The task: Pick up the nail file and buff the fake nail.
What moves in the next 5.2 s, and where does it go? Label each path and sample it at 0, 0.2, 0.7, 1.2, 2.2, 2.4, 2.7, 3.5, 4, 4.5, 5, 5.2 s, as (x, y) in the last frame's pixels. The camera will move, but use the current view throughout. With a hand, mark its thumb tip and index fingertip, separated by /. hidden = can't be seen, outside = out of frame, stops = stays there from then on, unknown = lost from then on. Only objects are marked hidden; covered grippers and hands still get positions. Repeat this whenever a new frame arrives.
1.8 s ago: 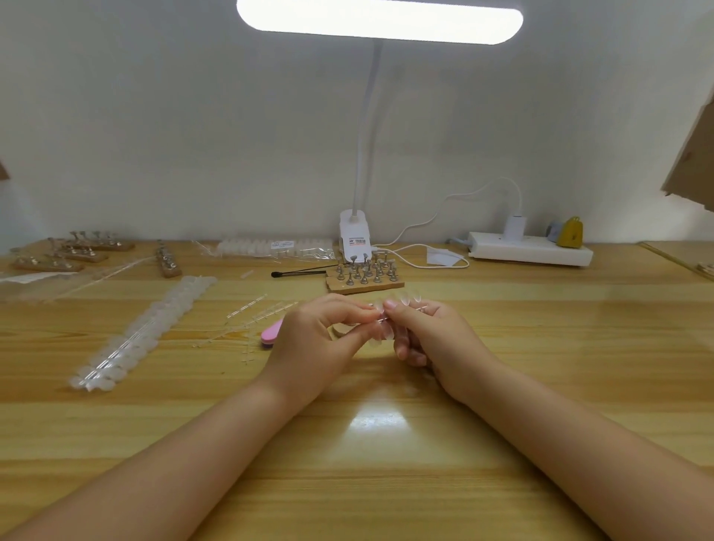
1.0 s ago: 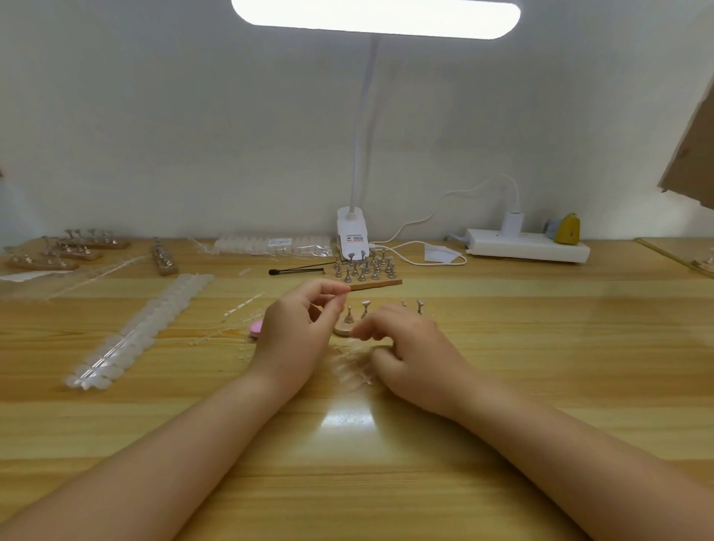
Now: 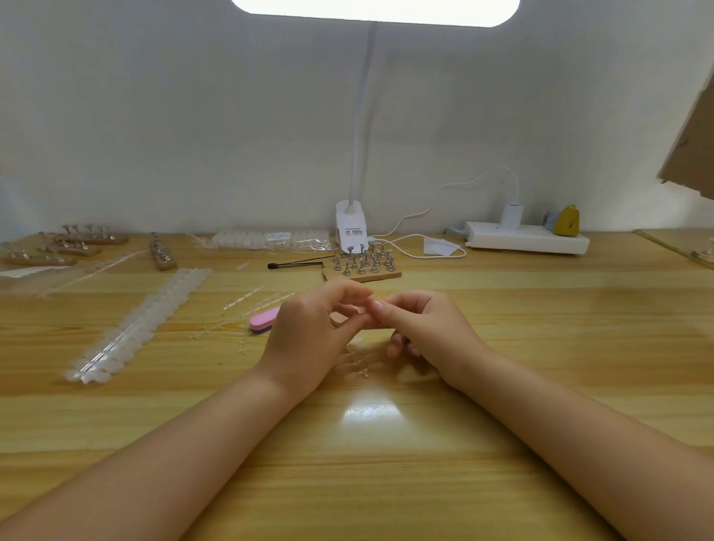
pink and purple nail file: (263, 320) (280, 315) (314, 305) (343, 296) (375, 284) (369, 292) (363, 290) (383, 286) (388, 295) (371, 284) (376, 299) (387, 291)
clear fake nail: (369, 303) (376, 298) (392, 291) (395, 289) (384, 294) (382, 293) (383, 292) hidden hidden (386, 295) stops
left hand: (379, 313)/(372, 291) (351, 283)/(341, 271) (295, 281)/(287, 284) (337, 280)/(340, 286) (368, 294)/(375, 268) (361, 295)/(367, 272) (351, 293)/(361, 270) (374, 291)/(374, 273) (383, 301)/(383, 287) (366, 289)/(370, 269) (371, 299)/(376, 281) (378, 294)/(384, 272)
right hand: (367, 298)/(367, 314) (375, 294)/(375, 303) (392, 289)/(392, 301) (396, 287)/(398, 303) (385, 293)/(386, 299) stops

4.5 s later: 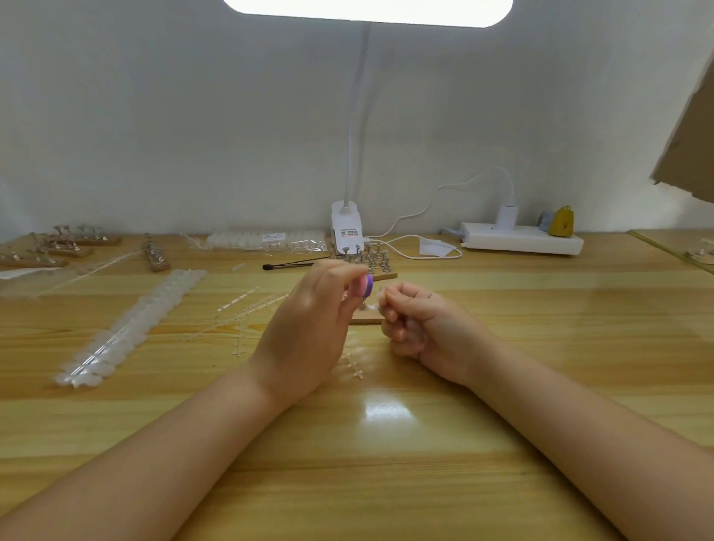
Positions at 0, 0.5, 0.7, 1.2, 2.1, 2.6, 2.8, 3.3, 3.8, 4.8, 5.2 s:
pink and purple nail file: (366, 286) (371, 301) (382, 293) (363, 292) (406, 324) (402, 314) (401, 309) (402, 316) (404, 323) (395, 312) (397, 315)
left hand: (361, 290)/(365, 270) (367, 301)/(371, 282) (373, 295)/(379, 273) (359, 293)/(360, 279) (379, 316)/(404, 302) (343, 307)/(374, 288) (380, 313)/(410, 307) (351, 309)/(374, 287) (375, 313)/(399, 301) (369, 317)/(403, 308) (379, 320)/(407, 310)
right hand: (383, 295)/(381, 304) (386, 291)/(385, 299) (384, 292)/(380, 299) (387, 291)/(382, 302) (378, 323)/(392, 316) (383, 296)/(386, 309) (375, 310)/(386, 316) (380, 301)/(388, 313) (375, 314)/(389, 319) (376, 310)/(385, 321) (373, 297)/(369, 315)

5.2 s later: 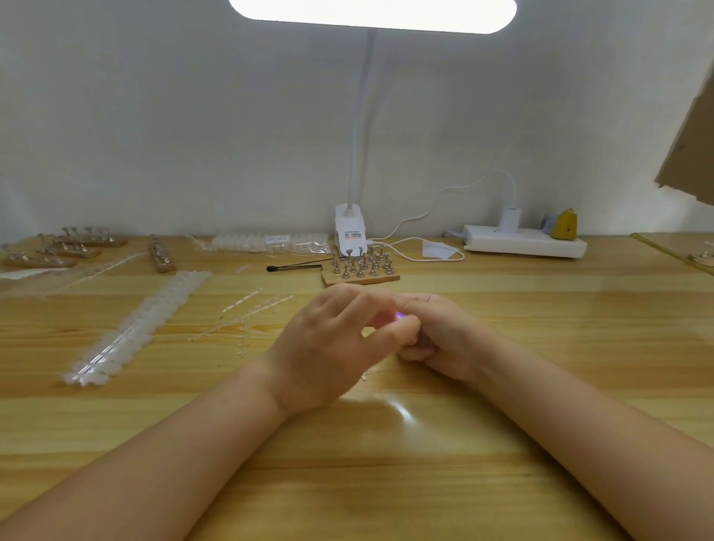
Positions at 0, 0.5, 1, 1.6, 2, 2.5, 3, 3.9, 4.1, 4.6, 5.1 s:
pink and purple nail file: (399, 317) (364, 288) (395, 308) (400, 320) (387, 299) (361, 293) (369, 304) (336, 284) (379, 311) (379, 317) (387, 324)
left hand: (382, 322)/(410, 311) (352, 299)/(382, 287) (374, 320)/(404, 310) (377, 323)/(408, 318) (375, 315)/(399, 298) (364, 299)/(360, 285) (375, 305)/(357, 292) (341, 289)/(328, 281) (380, 319)/(366, 305) (384, 325)/(366, 307) (389, 328)/(374, 312)
right hand: (376, 299)/(372, 316) (378, 295)/(386, 311) (377, 313)/(384, 321) (375, 299)/(381, 320) (376, 304)/(386, 316) (388, 283)/(380, 300) (386, 287)/(385, 305) (379, 287)/(382, 314) stops

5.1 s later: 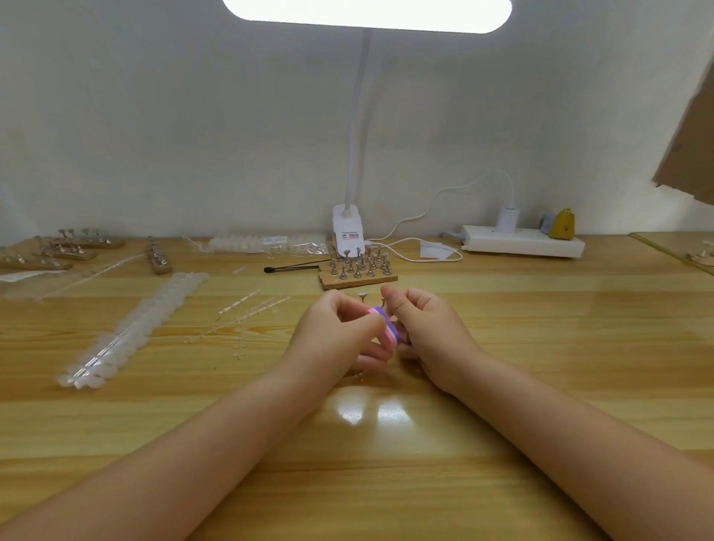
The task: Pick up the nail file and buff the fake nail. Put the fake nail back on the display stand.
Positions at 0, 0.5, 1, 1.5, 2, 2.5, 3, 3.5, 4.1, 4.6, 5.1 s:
pink and purple nail file: (385, 325) (361, 299) (377, 312) hidden hidden hidden hidden hidden hidden hidden hidden
clear fake nail: hidden (388, 303) (386, 304) (384, 304) (375, 312) (331, 304) (336, 308) (369, 308) (370, 309) (371, 312) (367, 308)
metal nail holder peg: hidden hidden hidden hidden hidden (415, 306) (416, 303) (379, 304) (376, 312) stops
left hand: (387, 329)/(371, 313) (371, 308)/(352, 295) (382, 318)/(364, 303) (312, 311)/(306, 306) (392, 325)/(386, 314) (348, 299)/(325, 296) (351, 303)/(330, 304) (384, 316)/(364, 306) (388, 319)/(368, 310) (389, 322)/(367, 314) (389, 316)/(365, 308)
right hand: (379, 287)/(384, 316) (383, 283)/(390, 311) (378, 287)/(386, 314) (377, 291)/(380, 314) (373, 296)/(373, 320) (415, 277)/(425, 272) (407, 304)/(413, 303) (378, 315)/(375, 305) (374, 318)/(367, 311) stops

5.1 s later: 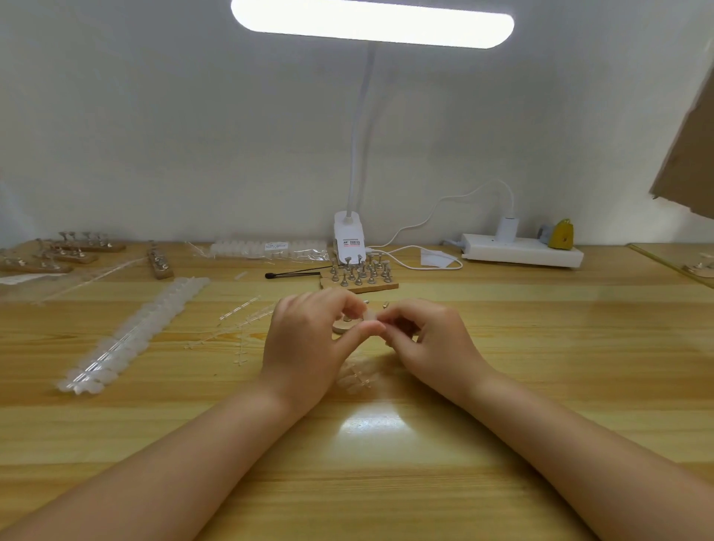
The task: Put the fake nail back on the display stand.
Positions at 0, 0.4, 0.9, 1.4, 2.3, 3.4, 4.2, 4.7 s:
small sprue of clear nail tips: (356, 377) (356, 377) (356, 377) (356, 377) (356, 377) (356, 377) (363, 335) (361, 308)
clear fake nail: (369, 316) (370, 314) (371, 313) (373, 318) (370, 322) (409, 289) (424, 304) (423, 304)
metal nail holder peg: (377, 319) (386, 310) (378, 316) (378, 321) hidden (409, 295) (424, 309) (422, 312)
left hand: (390, 325)/(366, 316) (365, 325)/(345, 325) (385, 321)/(367, 311) (388, 328)/(368, 316) (385, 331)/(361, 323) (391, 321)/(349, 319) (387, 354)/(359, 313) (359, 310)/(358, 297)
right hand: (375, 326)/(371, 324) (381, 318)/(378, 305) (374, 325)/(378, 322) (376, 324)/(374, 326) (364, 323)/(371, 335) (401, 298)/(403, 298) (421, 308)/(419, 313) (424, 313)/(419, 317)

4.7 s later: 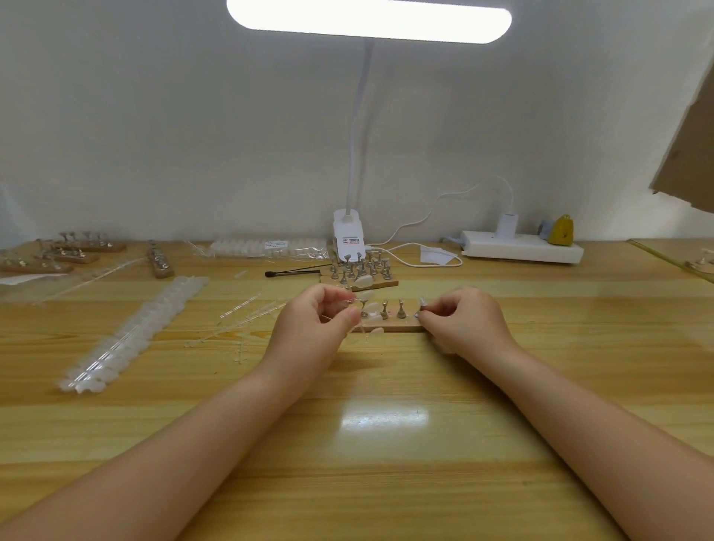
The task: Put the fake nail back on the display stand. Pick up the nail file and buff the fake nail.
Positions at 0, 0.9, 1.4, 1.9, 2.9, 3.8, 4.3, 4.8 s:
pink and purple nail file: hidden hidden hidden hidden hidden hidden (386, 311) (371, 299)
small sprue of clear nail tips: (359, 306) (360, 285) (361, 308) (366, 315) (351, 377) stops
clear fake nail: hidden hidden hidden (353, 308) (365, 308) (374, 307) (378, 304) (383, 302)
left hand: (358, 307)/(357, 295) (348, 285)/(346, 274) (354, 289)/(349, 287) (354, 305)/(349, 310) (360, 308)/(371, 297) (307, 321)/(284, 333) (370, 317)/(383, 292) (365, 303)/(370, 281)
right hand: (423, 310)/(419, 314) (372, 305)/(374, 316) (367, 316)/(366, 326) (361, 324)/(363, 334) (369, 306)/(365, 306) (376, 305)/(373, 314) (381, 302)/(380, 312) (383, 303)/(382, 308)

